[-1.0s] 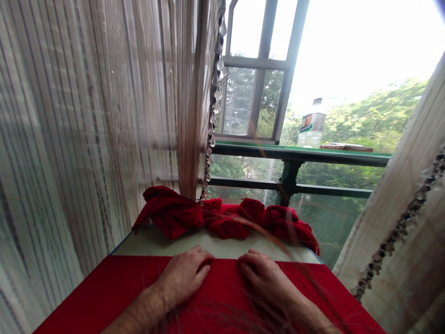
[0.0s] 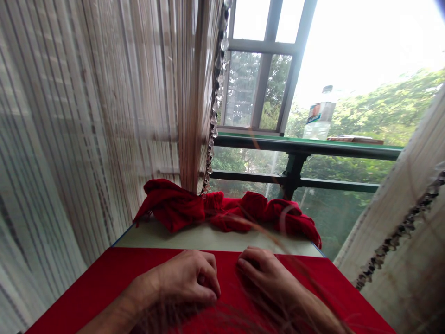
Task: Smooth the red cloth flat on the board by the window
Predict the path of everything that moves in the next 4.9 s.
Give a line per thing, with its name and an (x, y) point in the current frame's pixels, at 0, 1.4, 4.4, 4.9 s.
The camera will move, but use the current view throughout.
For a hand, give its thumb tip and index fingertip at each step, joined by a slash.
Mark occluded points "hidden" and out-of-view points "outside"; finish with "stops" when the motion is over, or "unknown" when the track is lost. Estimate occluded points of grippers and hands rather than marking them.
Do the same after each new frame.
left hand: (213, 301)/(224, 303) (190, 230)/(192, 232) outside/(247, 289) outside/(246, 289)

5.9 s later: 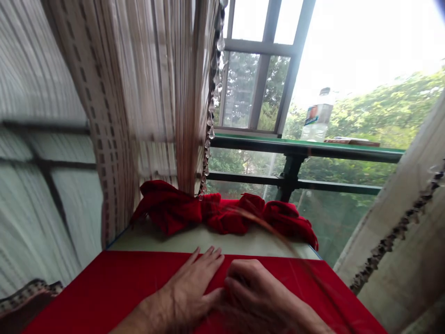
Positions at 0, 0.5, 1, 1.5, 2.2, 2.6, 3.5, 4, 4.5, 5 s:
left hand: (224, 294)/(228, 259) (220, 287)/(222, 283) (211, 279)/(220, 273) (211, 274)/(226, 261) (211, 263)/(218, 262) (211, 269)/(216, 268) (212, 274)/(218, 277) (209, 271)/(213, 273) (204, 261)/(214, 250) (199, 259)/(214, 246)

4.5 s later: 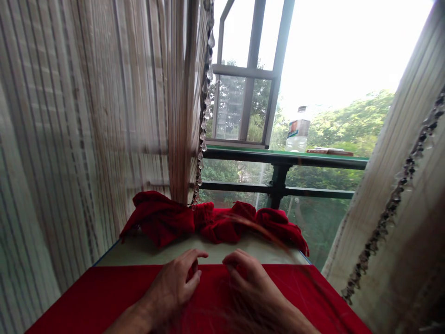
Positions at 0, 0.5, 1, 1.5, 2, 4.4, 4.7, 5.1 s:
left hand: (197, 272)/(208, 260) (192, 271)/(207, 256) (198, 268)/(208, 262) (202, 271)/(211, 272) (202, 274)/(211, 273) unknown
right hand: (230, 268)/(225, 272) (229, 268)/(225, 273) (229, 266)/(225, 271) (229, 270)/(224, 274) (229, 270)/(224, 274) (217, 303)/(219, 264) (217, 305)/(218, 266) (221, 306)/(215, 264)

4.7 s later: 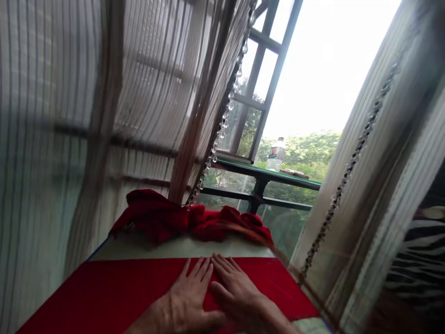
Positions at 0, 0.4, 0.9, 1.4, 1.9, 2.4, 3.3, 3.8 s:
left hand: (225, 321)/(217, 269) (217, 299)/(214, 266) (207, 285)/(209, 265) (206, 274)/(213, 266) (199, 274)/(209, 267) (201, 270)/(207, 265) (201, 293)/(207, 265) (201, 311)/(207, 268)
right hand: (210, 291)/(209, 261) (210, 294)/(205, 260) (207, 282)/(201, 255) (219, 270)/(209, 259) (221, 265)/(211, 257) (220, 266)/(210, 259) (209, 287)/(204, 257) (207, 301)/(204, 257)

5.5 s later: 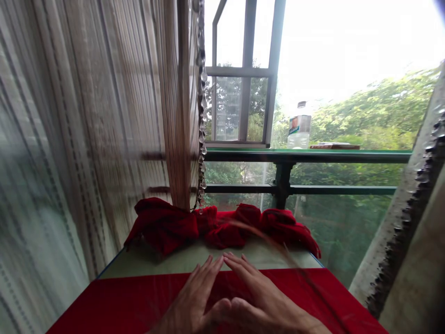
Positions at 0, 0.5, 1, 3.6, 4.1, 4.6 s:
right hand: (227, 311)/(220, 258) (225, 325)/(219, 267) (224, 330)/(219, 271) unknown

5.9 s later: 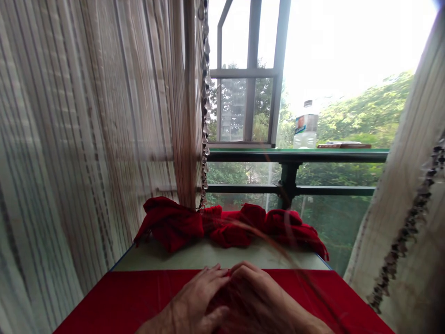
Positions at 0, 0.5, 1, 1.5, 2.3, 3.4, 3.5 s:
left hand: (227, 320)/(234, 278) outside/(234, 278) outside/(238, 275) outside/(231, 285) outside/(231, 281) outside/(230, 271) outside/(230, 272)

